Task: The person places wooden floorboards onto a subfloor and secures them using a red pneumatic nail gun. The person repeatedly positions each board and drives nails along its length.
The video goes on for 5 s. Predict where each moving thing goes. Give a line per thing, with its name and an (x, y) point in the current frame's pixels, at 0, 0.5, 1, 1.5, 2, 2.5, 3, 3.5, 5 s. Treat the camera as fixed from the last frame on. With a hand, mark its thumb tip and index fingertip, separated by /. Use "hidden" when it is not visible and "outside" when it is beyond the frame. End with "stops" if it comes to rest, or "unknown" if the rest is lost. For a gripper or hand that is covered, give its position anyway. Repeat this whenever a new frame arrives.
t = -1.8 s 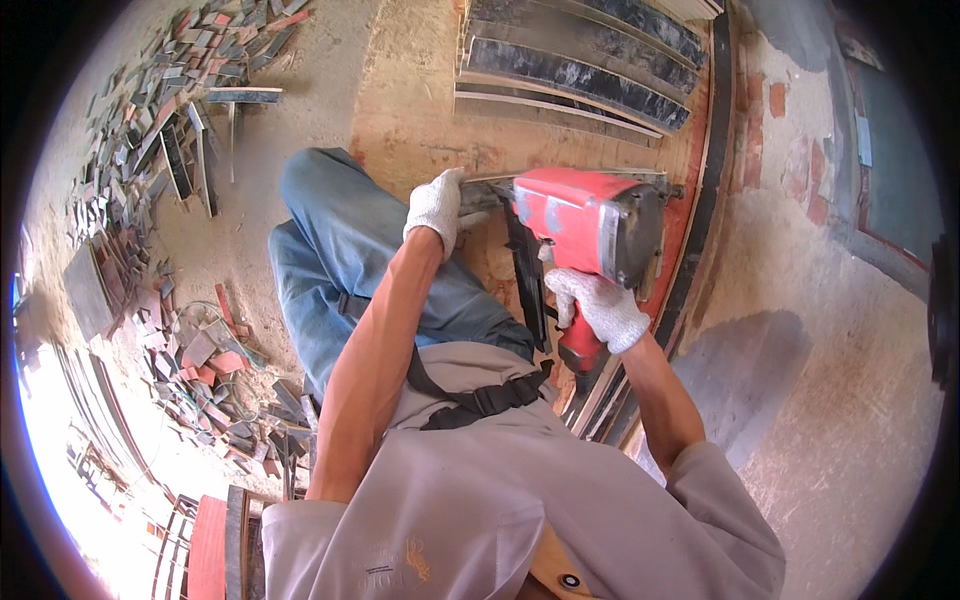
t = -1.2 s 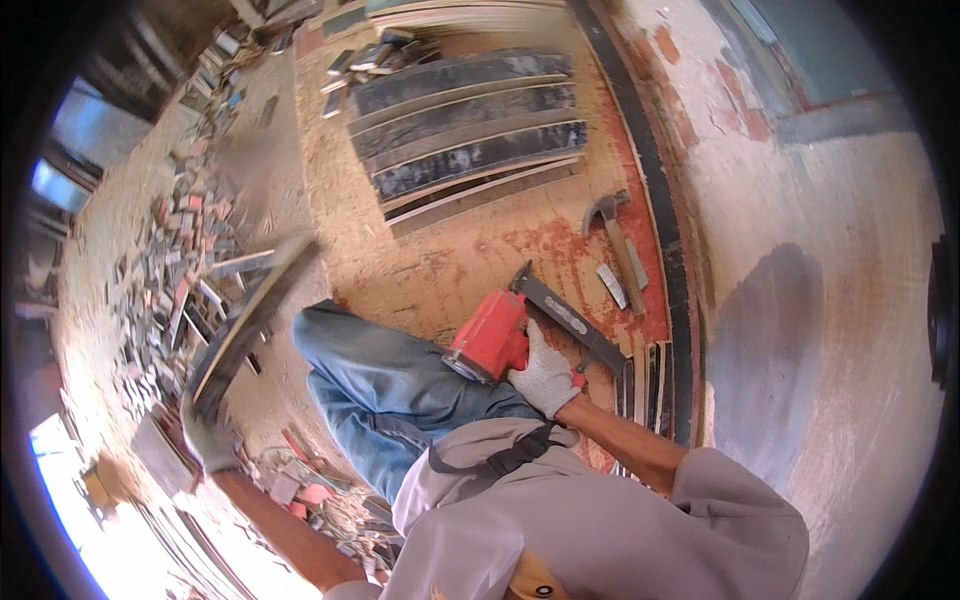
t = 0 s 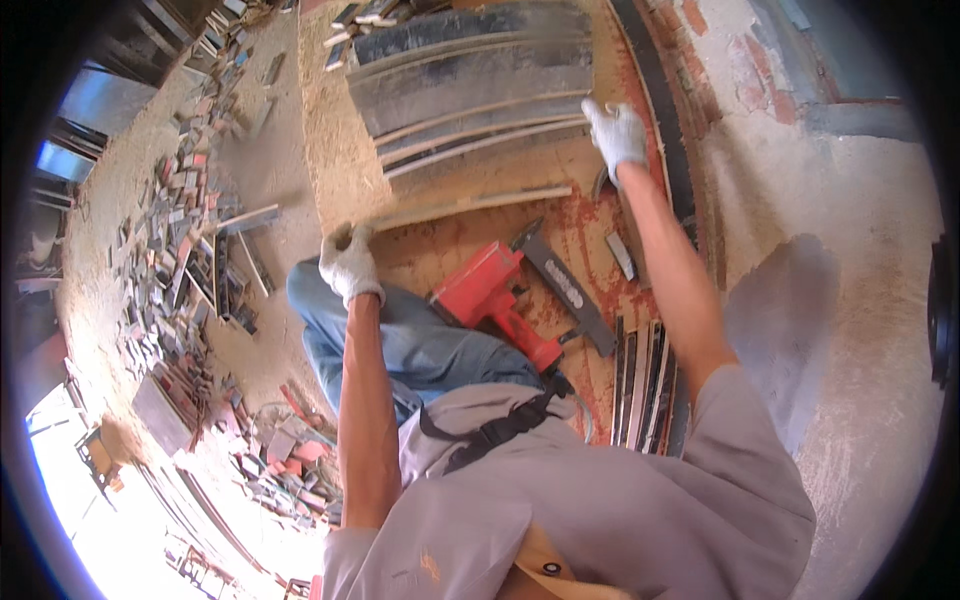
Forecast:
gray plywood strip: (480, 109) (480, 145) (478, 148) (453, 183) (459, 186) (476, 189) hidden hidden hidden
left hand: (362, 227)/(346, 227) (362, 225)/(346, 227) (384, 230)/(342, 214) (386, 223)/(352, 208) (377, 222)/(355, 212) (354, 219)/(347, 223) (355, 228)/(351, 228) (359, 242)/(348, 241) (362, 245)/(350, 245)
right hand: (584, 108)/(602, 110) (589, 156)/(596, 128) (602, 170)/(605, 154) (557, 168)/(556, 154) (573, 179)/(578, 163) (587, 175)/(582, 168) (562, 175)/(562, 169) (565, 192)/(566, 186) (569, 187)/(572, 188)

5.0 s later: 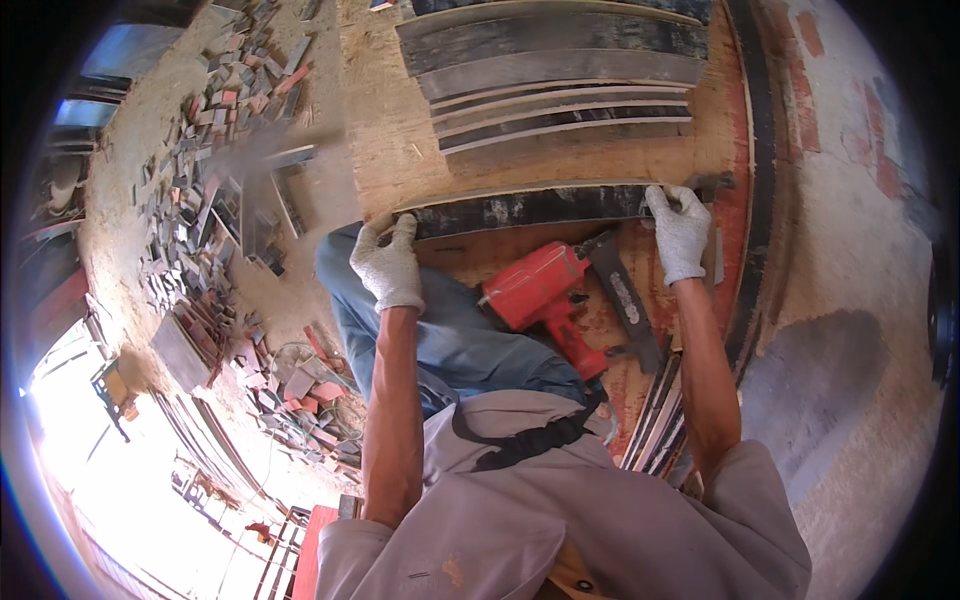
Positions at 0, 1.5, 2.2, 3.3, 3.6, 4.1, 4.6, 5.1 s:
red pneumatic nail gun: (558, 295) (679, 324) (725, 268) (677, 261) (676, 266) (667, 270) (678, 284) (662, 279)
mottled black plywood strip: (528, 207) (535, 203) (542, 201) (527, 202) (547, 207) (505, 210) (576, 209) (574, 211)
left hand: (406, 217)/(391, 212) (512, 187)/(504, 185) (510, 190)/(506, 191) (512, 190)/(507, 188) (444, 185)/(412, 182) (412, 207)/(420, 201) (497, 231)/(499, 215) (494, 222)/(497, 210)
right hand: (650, 187)/(652, 188) (640, 346)/(657, 318) (704, 290)/(699, 273) (656, 291)/(648, 272) (648, 301)/(650, 309) (637, 302)/(642, 315) (655, 319)/(655, 325) (641, 310)/(646, 326)

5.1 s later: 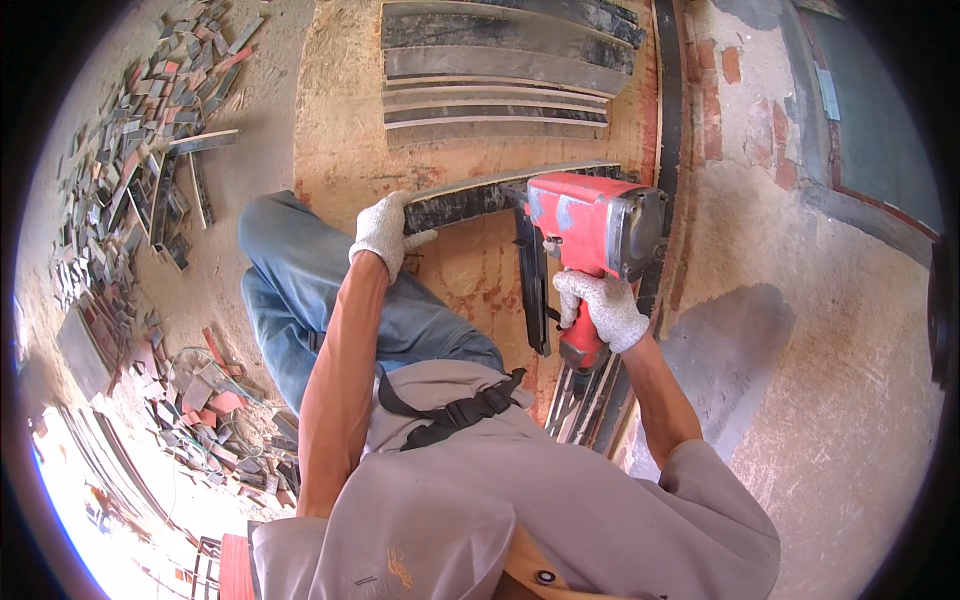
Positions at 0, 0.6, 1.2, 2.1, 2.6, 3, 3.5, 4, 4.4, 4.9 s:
red pneumatic nail gun: (581, 247) (553, 252) (535, 257) (501, 279) (484, 285) stops
mottled black plywood strip: (495, 196) (496, 196) (492, 195) (261, 207) (208, 201) stops
gray plywood strip: (499, 175) (499, 173) (498, 176) (263, 183) (200, 200) (200, 200) hidden hidden hidden hidden
black-faced plywood strip: (495, 112) (495, 112) (495, 112) (495, 112) (495, 112) (447, 159) (451, 156) (440, 165) (449, 183) (456, 180)
tan and black plywood strip: hidden hidden hidden (498, 132) (498, 132) (451, 184) (455, 191) (463, 193) (460, 204) (451, 197)
left hand: (419, 202)/(422, 193) (411, 192)/(424, 193) (413, 195)/(425, 199) (143, 233)/(156, 224) (356, 145)/(337, 125) (343, 174)/(332, 163) (332, 162)/(316, 157) (331, 167)/(320, 145) (330, 180)/(327, 158) (318, 172)/(313, 175)
right hand: (561, 278)/(565, 293) (539, 286)/(549, 308) (522, 290)/(528, 307) (482, 314)/(515, 269) (594, 146)/(620, 127) (549, 176)/(568, 160) (556, 191)/(553, 182) (596, 191)/(587, 177) (579, 209)/(573, 199) (564, 205)/(561, 199)

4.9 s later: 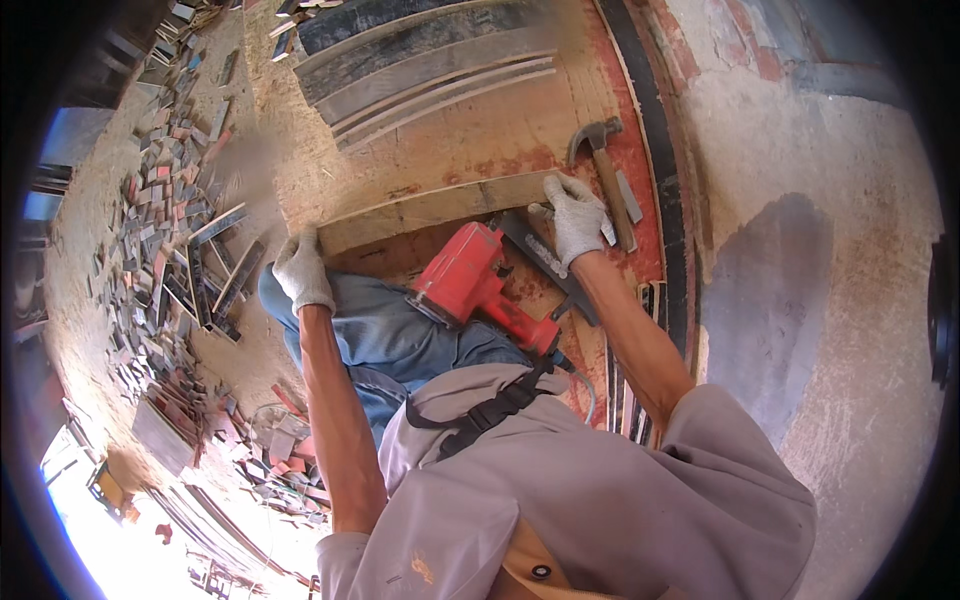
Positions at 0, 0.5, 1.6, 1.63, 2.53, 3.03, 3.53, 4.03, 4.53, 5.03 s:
left hand: (313, 226)/(312, 229) (320, 236)/(309, 233) (325, 227)/(318, 236) (325, 227)/(318, 236) (323, 230)/(317, 236) (314, 227)/(313, 230) (324, 232)/(313, 232) (336, 241)/(317, 228) (335, 235)/(320, 231) (332, 228)/(319, 227)
right hand: (551, 177)/(549, 171) (536, 168)/(539, 159) (551, 182)/(552, 164) (552, 182)/(554, 165) (559, 179)/(556, 166) (542, 173)/(547, 153) (545, 172)/(546, 151) (548, 164)/(550, 144) (550, 165)/(551, 153) (550, 165)/(552, 156)

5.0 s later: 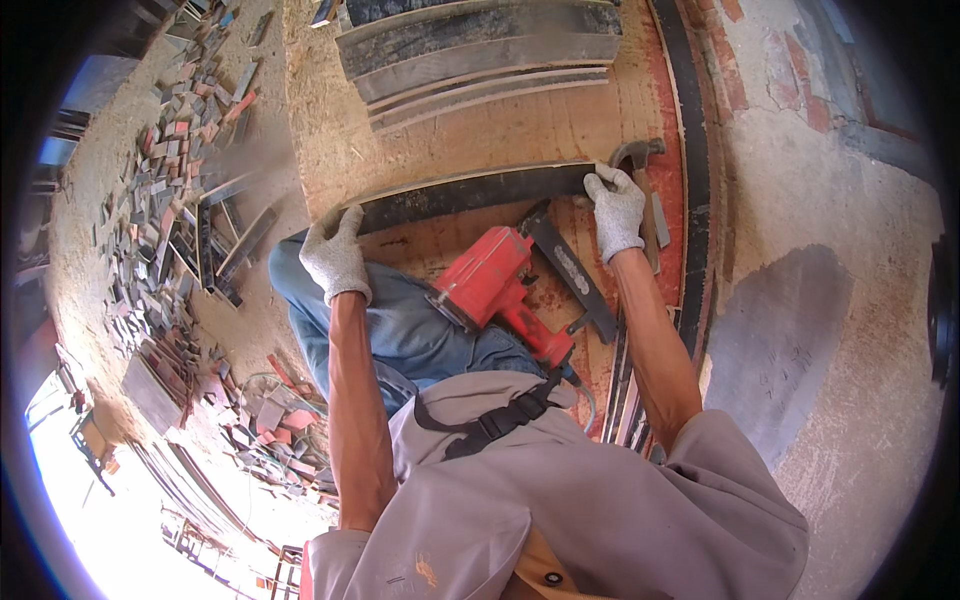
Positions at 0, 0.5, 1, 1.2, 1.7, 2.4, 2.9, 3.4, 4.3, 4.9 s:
red pneumatic nail gun: (510, 288) (510, 288) (510, 288) (510, 288) (510, 288) (510, 288) (510, 288) (510, 288) (534, 284) (657, 225)
left hand: (355, 210)/(341, 206) (348, 217)/(339, 217) (346, 225)/(334, 225) (346, 227)/(333, 226) (352, 227)/(337, 226) (346, 232)/(339, 224) (349, 228)/(349, 218) (457, 194)/(445, 190) (464, 185)/(451, 192) (466, 186)/(452, 192)
right hand: (587, 176)/(590, 166) (580, 180)/(583, 168) (577, 185)/(580, 168) (577, 185)/(580, 169) (583, 178)/(584, 171) (575, 175)/(577, 170) (575, 166)/(576, 165) (571, 166)/(574, 165) (524, 321)/(550, 264) (645, 247)/(637, 263)

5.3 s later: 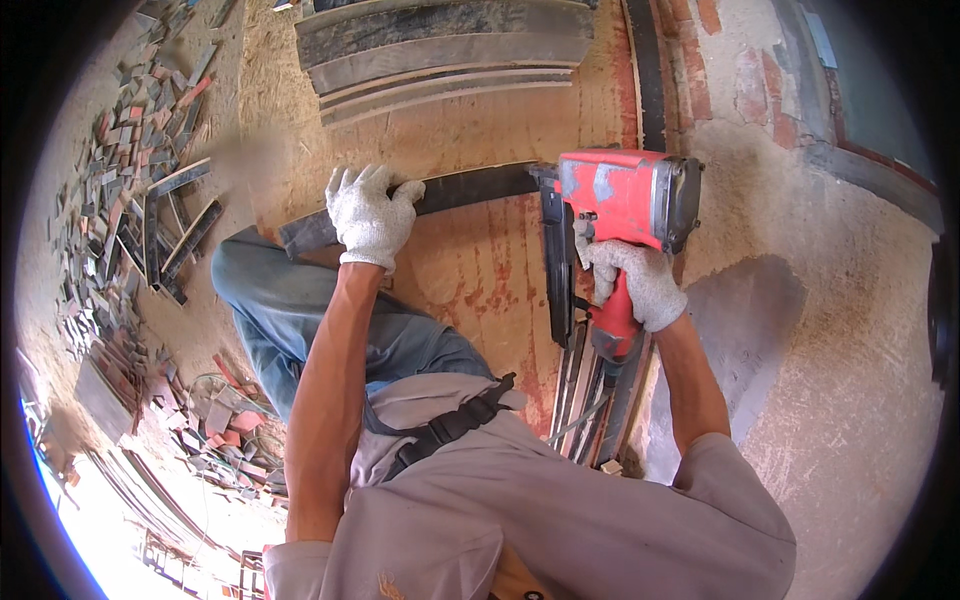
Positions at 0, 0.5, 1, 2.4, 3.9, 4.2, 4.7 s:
red pneumatic nail gun: (610, 228) (593, 222) (559, 222) (540, 251) (504, 275) (478, 282) (454, 294)
black-faced plywood strip: hidden hidden hidden (455, 172) (468, 172) (310, 182) hidden
tan and black plywood strip: (420, 196) (415, 196) (420, 195) (451, 200) (457, 194) (316, 207) hidden
left hand: (415, 183)/(400, 187) (415, 185)/(403, 190) (418, 184)/(404, 186) (353, 204)/(367, 205) (379, 204)/(394, 206) (193, 227)/(206, 215) (212, 179)/(200, 168)
right hand: (596, 246)/(587, 252) (582, 249)/(565, 232) (546, 252)/(528, 232) (525, 278)/(528, 300) (482, 302)/(494, 308) (471, 316)/(501, 263) (573, 72)/(598, 52)

